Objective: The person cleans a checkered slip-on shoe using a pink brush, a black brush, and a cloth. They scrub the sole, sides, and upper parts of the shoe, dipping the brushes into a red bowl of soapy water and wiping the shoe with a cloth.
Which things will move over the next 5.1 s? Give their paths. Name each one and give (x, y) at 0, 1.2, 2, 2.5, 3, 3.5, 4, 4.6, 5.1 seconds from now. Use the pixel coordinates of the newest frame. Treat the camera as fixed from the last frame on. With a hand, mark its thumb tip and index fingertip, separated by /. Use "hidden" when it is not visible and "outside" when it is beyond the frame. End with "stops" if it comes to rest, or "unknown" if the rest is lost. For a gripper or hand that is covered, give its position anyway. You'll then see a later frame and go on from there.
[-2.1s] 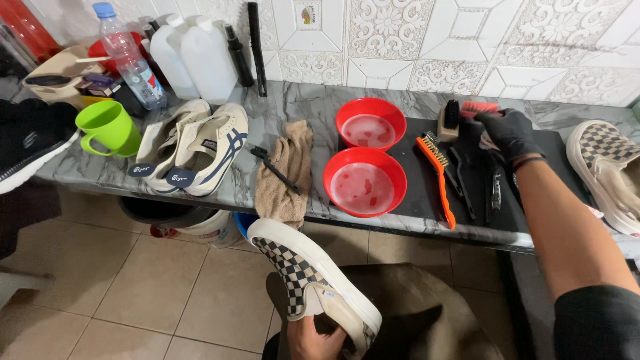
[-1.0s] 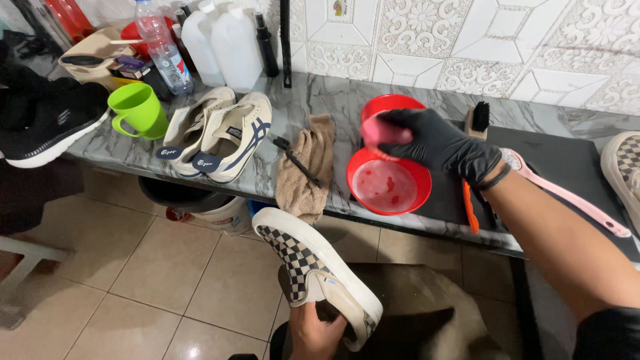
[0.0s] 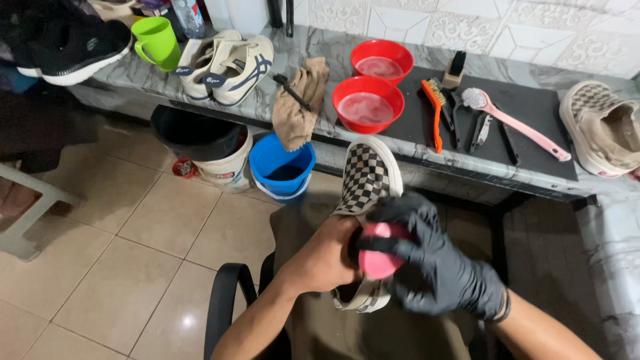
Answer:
checkered slip-on shoe: (366, 205) (377, 223) (370, 203) (375, 216) (372, 206) (338, 218) (327, 231) (308, 229) (301, 239)
pink oval scrub brush: (381, 250) (413, 207) (393, 261) (404, 232) (422, 230) (481, 271) (446, 218) (397, 220) (400, 224)
left hand: (381, 272)/(383, 253) (380, 285)/(380, 255) (380, 270)/(382, 246) (386, 278)/(385, 257) (390, 251)/(389, 228) (372, 258)/(314, 242) (380, 263)/(379, 233) (351, 243)/(359, 228) (352, 250)/(357, 232)
right hand: (391, 289)/(360, 251) (400, 242)/(397, 206) (390, 296)/(378, 264) (393, 267)/(387, 226) (419, 261)/(424, 224) (488, 281)/(483, 246) (436, 219)/(460, 210) (377, 242)/(399, 208) (388, 237)/(401, 204)

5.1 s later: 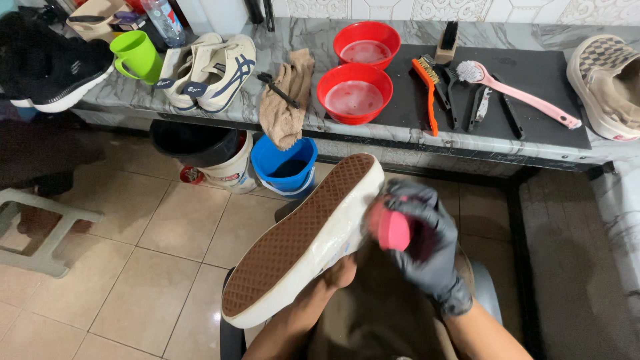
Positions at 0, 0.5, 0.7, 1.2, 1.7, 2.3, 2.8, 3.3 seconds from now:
checkered slip-on shoe: (305, 240) (307, 244) (306, 234) (305, 237) (301, 236) (307, 232) (303, 238) (311, 218)
pink oval scrub brush: (390, 225) (387, 224) (390, 221) (368, 249) (402, 194) (386, 233) (414, 202) (392, 232)
left hand: (357, 246)/(361, 227) (370, 257)/(374, 240) (367, 259)/(376, 239) (370, 249)/(372, 241) (348, 243)/(345, 214) (348, 246)/(351, 223) (330, 246)/(343, 204) (315, 236)/(364, 209)
right hand: (378, 240)/(390, 204) (377, 245)/(383, 210) (384, 247)/(387, 212) (365, 261)/(373, 222) (391, 221)/(402, 189) (380, 248)/(392, 218) (406, 222)/(419, 191) (400, 250)/(407, 214)

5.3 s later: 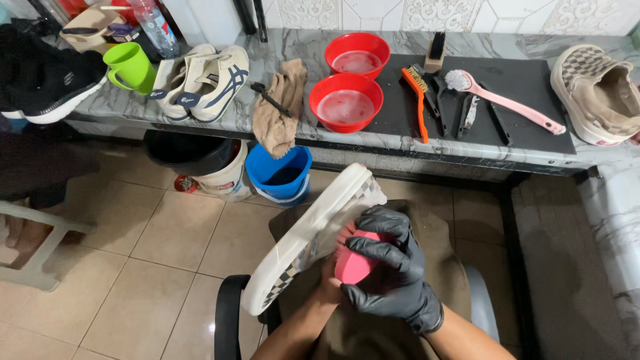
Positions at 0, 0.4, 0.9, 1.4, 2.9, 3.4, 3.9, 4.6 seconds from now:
checkered slip-on shoe: (310, 238) (306, 240) (309, 249) (310, 238) (304, 240) (297, 231) (270, 184) (329, 212)
pink oval scrub brush: (356, 256) (372, 242) (399, 198) (371, 243) (402, 210) (457, 176) (421, 194) (347, 241)
left hand: (344, 268)/(354, 242) (338, 250)/(363, 214) (333, 245)/(341, 227) (341, 251)/(357, 239) (327, 256)/(343, 213) (332, 257)/(339, 230) (302, 226)/(300, 217) (338, 242)/(337, 229)
right hand: (348, 272)/(364, 233) (371, 257)/(383, 226) (385, 218)/(400, 190) (372, 259)/(384, 223) (391, 230)/(405, 201) (458, 186)/(472, 162) (451, 197)/(424, 177) (360, 276)/(327, 237)

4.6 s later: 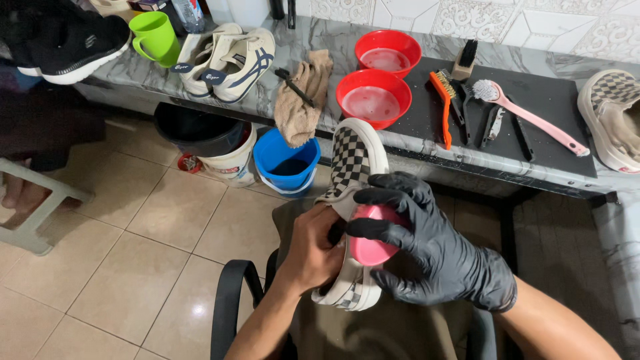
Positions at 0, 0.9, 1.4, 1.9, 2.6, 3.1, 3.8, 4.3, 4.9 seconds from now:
checkered slip-on shoe: (352, 205) (357, 197) (347, 197) (353, 213) (371, 200) (360, 231) (358, 226) (365, 221) (340, 206)
pink oval scrub brush: (375, 235) (377, 251) (379, 288) (494, 162) (373, 294) (418, 208) (415, 200) (418, 215) (555, 109)
left hand: (359, 235)/(358, 223) (362, 226)/(370, 210) (351, 224)/(356, 209) (356, 232)/(359, 214) (370, 230)/(375, 217) (358, 242)/(369, 222) (355, 236)/(363, 227) (363, 239)/(365, 232) (342, 231)/(342, 226)
right hand: (385, 271)/(355, 229) (377, 288)/(353, 249) (384, 322)/(362, 285) (486, 180)/(492, 152) (375, 330)/(357, 302) (402, 251)/(402, 219) (403, 234)/(413, 203) (407, 241)/(414, 217) (534, 116)/(550, 96)

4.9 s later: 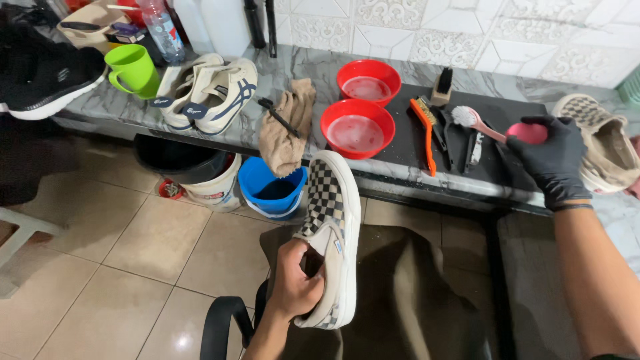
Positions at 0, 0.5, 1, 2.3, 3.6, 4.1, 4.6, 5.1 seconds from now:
checkered slip-on shoe: (328, 240) (274, 222) (266, 233) (263, 232) (213, 243) (250, 252) (299, 246) (301, 244)
beige cloth: (287, 127) (287, 127) (287, 127) (274, 224) (315, 257) (275, 111) stops
small black brush: (279, 117) (274, 109) (287, 74) (434, 118) (434, 118) (434, 118) (434, 118) (425, 105)
left hand: (331, 266)/(330, 261) (277, 243)/(274, 233) (264, 263)/(261, 245) (273, 268)/(271, 255) (231, 258)/(214, 243) (261, 282)/(243, 254) (306, 267)/(298, 248) (309, 262)/(302, 243)
right hand: (508, 140)/(521, 121) (308, 150)/(298, 136) (324, 117)/(314, 110) (288, 249)/(281, 221) (301, 239)/(298, 222) (369, 138)/(366, 118) (448, 137)/(459, 140) (433, 124)/(439, 127)

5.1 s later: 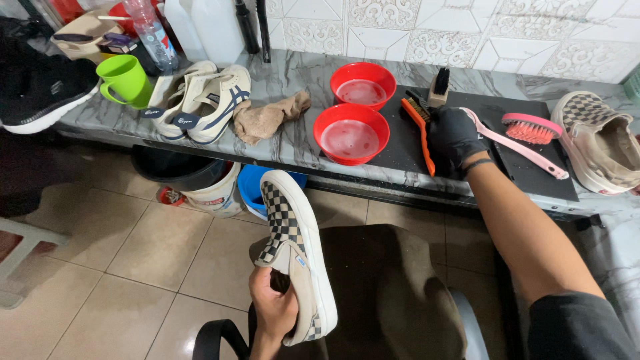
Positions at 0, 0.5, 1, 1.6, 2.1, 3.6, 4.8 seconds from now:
checkered slip-on shoe: (296, 256) (298, 258) (341, 282) (346, 269) (349, 269) (346, 280) (343, 280)
small black brush: (421, 108) (354, 135) (372, 286) (367, 325) (370, 334) (374, 315) (370, 304)
left hand: (304, 274)/(296, 255) (309, 277)/(300, 259) (347, 304)/(345, 294) (354, 300)/(348, 297) (360, 297)/(353, 294) (357, 290)/(343, 301) (351, 286)/(339, 302)
right hand: (431, 126)/(438, 128) (386, 135)/(377, 131) (387, 225)/(409, 226) (359, 257)/(384, 258) (363, 261)/(392, 263) (370, 261)/(396, 263) (372, 249)/(399, 256)

